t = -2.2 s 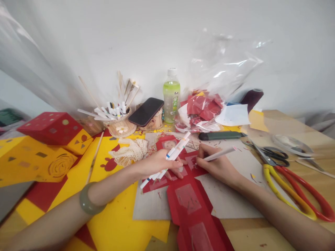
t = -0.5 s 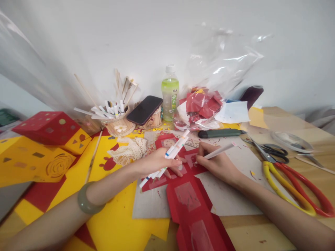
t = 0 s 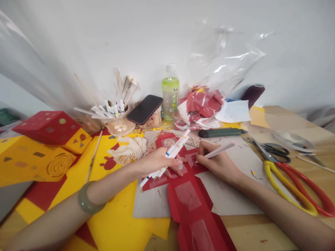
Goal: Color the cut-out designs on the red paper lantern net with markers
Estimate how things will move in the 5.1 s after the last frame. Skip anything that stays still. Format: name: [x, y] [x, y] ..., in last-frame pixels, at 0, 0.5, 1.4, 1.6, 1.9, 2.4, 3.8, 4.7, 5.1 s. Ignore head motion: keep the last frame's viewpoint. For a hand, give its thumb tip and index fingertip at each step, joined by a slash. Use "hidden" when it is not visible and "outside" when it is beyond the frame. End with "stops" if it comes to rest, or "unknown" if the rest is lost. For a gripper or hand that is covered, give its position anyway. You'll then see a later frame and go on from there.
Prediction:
white marker with pink tip: [217, 151] [216, 152] [215, 152] [215, 152] [216, 152] [223, 148] [223, 152] stops
right hand: [198, 157]/[206, 159] [198, 157]/[206, 159] [198, 158]/[206, 160] [198, 158]/[206, 160] [198, 158]/[206, 160] [201, 152]/[210, 156] [202, 154]/[210, 156] [204, 153]/[211, 155] [205, 153]/[212, 155]

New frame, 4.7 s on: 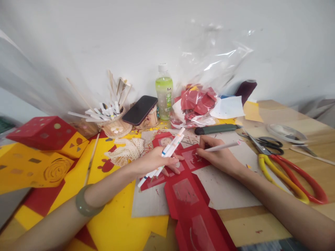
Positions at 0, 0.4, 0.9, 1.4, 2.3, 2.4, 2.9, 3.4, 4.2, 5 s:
white marker with pink tip: [218, 148] [219, 147] [219, 146] [219, 146] [219, 146] [219, 146] [238, 148] [227, 157] stops
right hand: [199, 150]/[207, 152] [200, 150]/[208, 151] [201, 150]/[208, 151] [202, 150]/[209, 151] [201, 150]/[208, 151] [201, 150]/[208, 151] [208, 148]/[216, 151] [208, 154]/[217, 158] [209, 156]/[220, 159] [207, 157]/[217, 160]

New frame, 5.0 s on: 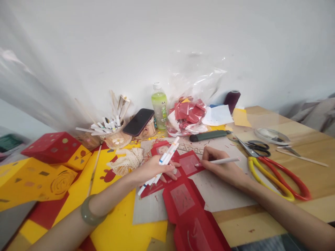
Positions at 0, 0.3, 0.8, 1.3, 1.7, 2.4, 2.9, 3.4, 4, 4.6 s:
white marker with pink tip: [218, 162] [219, 161] [219, 162] [223, 157] [216, 156] [214, 158] stops
right hand: [200, 162]/[209, 164] [201, 162]/[209, 165] [202, 160]/[210, 163] [204, 156]/[212, 160] [200, 156]/[204, 158] [198, 157]/[204, 160] [199, 157]/[204, 160] [198, 158]/[203, 161] stops

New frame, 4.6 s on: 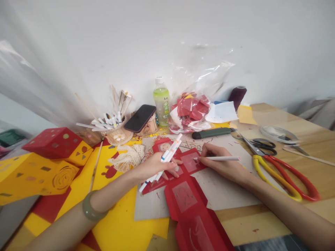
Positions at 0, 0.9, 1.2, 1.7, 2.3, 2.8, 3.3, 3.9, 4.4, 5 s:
white marker with pink tip: [217, 158] [218, 159] [219, 157] [224, 153] [221, 155] [222, 155] [225, 152] [217, 157] stops
right hand: [201, 157]/[206, 160] [203, 159]/[208, 161] [204, 158]/[211, 160] [205, 156]/[214, 158] [204, 158]/[213, 159] [206, 157]/[214, 159] [206, 154]/[213, 156] [201, 157]/[207, 158] stops

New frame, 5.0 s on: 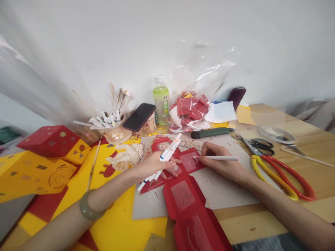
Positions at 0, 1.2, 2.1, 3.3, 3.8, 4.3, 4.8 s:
right hand: [200, 157]/[206, 159] [203, 157]/[210, 159] [202, 158]/[211, 159] [199, 156]/[205, 158] [196, 161]/[203, 165] stops

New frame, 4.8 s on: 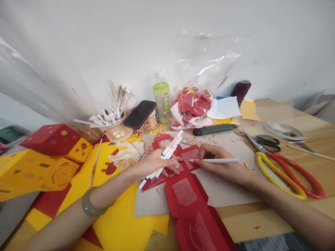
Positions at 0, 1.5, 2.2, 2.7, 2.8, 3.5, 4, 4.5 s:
white marker with pink tip: [215, 160] [217, 161] [214, 160] [215, 161] [214, 162] [219, 159] [216, 149] [215, 156]
right hand: [198, 160]/[205, 164] [199, 160]/[208, 163] [197, 160]/[204, 164] [197, 161]/[203, 165] [196, 161]/[203, 165] [199, 157]/[208, 161] [197, 149]/[202, 153] [194, 155]/[199, 158]

